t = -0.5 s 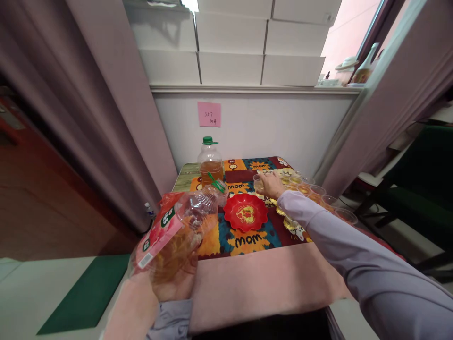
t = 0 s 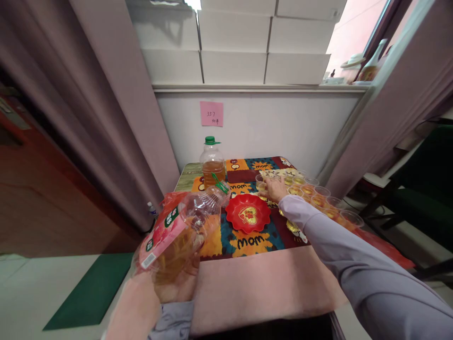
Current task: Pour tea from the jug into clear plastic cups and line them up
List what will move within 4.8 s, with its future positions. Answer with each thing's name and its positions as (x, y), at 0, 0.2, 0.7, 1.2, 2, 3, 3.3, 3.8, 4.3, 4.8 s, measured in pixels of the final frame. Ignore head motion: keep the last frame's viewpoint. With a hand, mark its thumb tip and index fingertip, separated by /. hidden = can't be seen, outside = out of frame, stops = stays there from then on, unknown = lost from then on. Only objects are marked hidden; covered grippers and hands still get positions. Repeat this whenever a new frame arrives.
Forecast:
clear tea jug with pink label: (178, 235) (178, 234) (179, 234) (177, 233) (179, 234) (187, 231) (193, 230) (193, 227) (194, 223) (195, 222)
clear plastic cup: (223, 197) (223, 197) (224, 198) (225, 197) (248, 207) stops
right hand: (260, 193)/(263, 183) (259, 192)/(263, 184) (227, 199)/(223, 194) (227, 199)/(226, 199) (251, 208)/(251, 210) (247, 208)/(253, 197) (236, 221)/(233, 212) (232, 228)/(230, 214) stops

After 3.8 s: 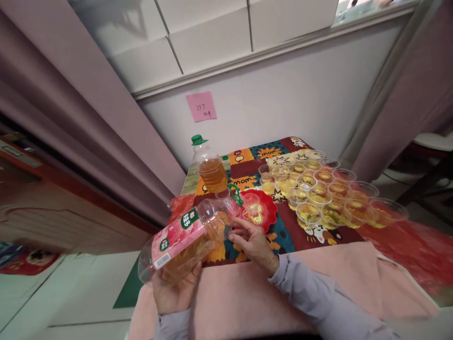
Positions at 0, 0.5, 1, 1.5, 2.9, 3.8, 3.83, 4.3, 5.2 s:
left hand: (161, 268)/(171, 246) (157, 262)/(165, 246) (157, 256)/(171, 240) (157, 252)/(172, 241) (160, 251)/(174, 242) (158, 251)/(173, 240) (158, 251)/(173, 241) (159, 249)/(175, 240) (160, 251)/(175, 236)

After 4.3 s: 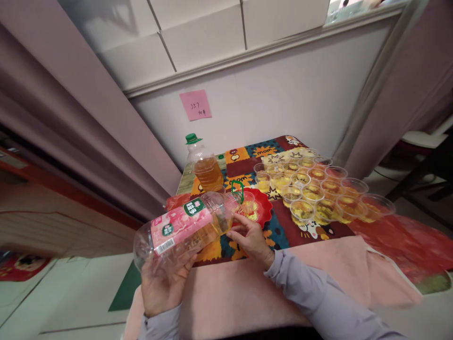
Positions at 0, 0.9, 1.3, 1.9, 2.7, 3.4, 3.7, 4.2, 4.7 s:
clear tea jug with pink label: (185, 230) (185, 230) (185, 230) (184, 230) (184, 230) (184, 230) (184, 230) (187, 232) (174, 240)
left hand: (154, 249)/(170, 240) (155, 252)/(170, 236) (153, 252)/(169, 238) (153, 252)/(167, 237) (152, 253)/(168, 237) (152, 252)/(168, 237) (153, 253)/(168, 235) (160, 258)/(172, 239) (160, 260)/(167, 242)
right hand: (225, 234)/(226, 214) (225, 234)/(227, 214) (225, 234)/(226, 214) (225, 235)/(226, 214) (225, 234)/(226, 213) (225, 234)/(226, 214) (225, 234)/(226, 214) (227, 233)/(228, 215) (250, 214)/(250, 206)

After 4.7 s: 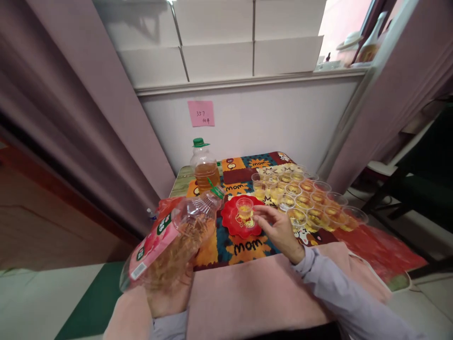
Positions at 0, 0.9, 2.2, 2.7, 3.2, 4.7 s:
clear plastic cup: (245, 209) (244, 207) (271, 190) (270, 198) (269, 201) (271, 202)
left hand: (153, 263)/(161, 244) (155, 264)/(171, 235) (155, 264)/(174, 235) unknown
right hand: (253, 216)/(252, 210) (241, 212)/(242, 194) (269, 196)/(268, 178) (266, 201)/(267, 188) (265, 205)/(267, 192) (229, 199)/(231, 198)

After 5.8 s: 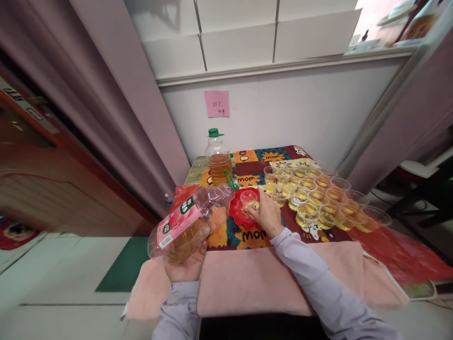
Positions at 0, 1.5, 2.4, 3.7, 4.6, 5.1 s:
clear tea jug with pink label: (190, 222) (193, 222) (191, 217) (192, 213) stops
left hand: (170, 242)/(183, 226) (160, 239)/(173, 227) (157, 234)/(172, 227) (159, 229)/(174, 222) (158, 228)/(173, 220) (158, 228)/(173, 217)
right hand: (249, 205)/(257, 188) (235, 230)/(232, 222) stops

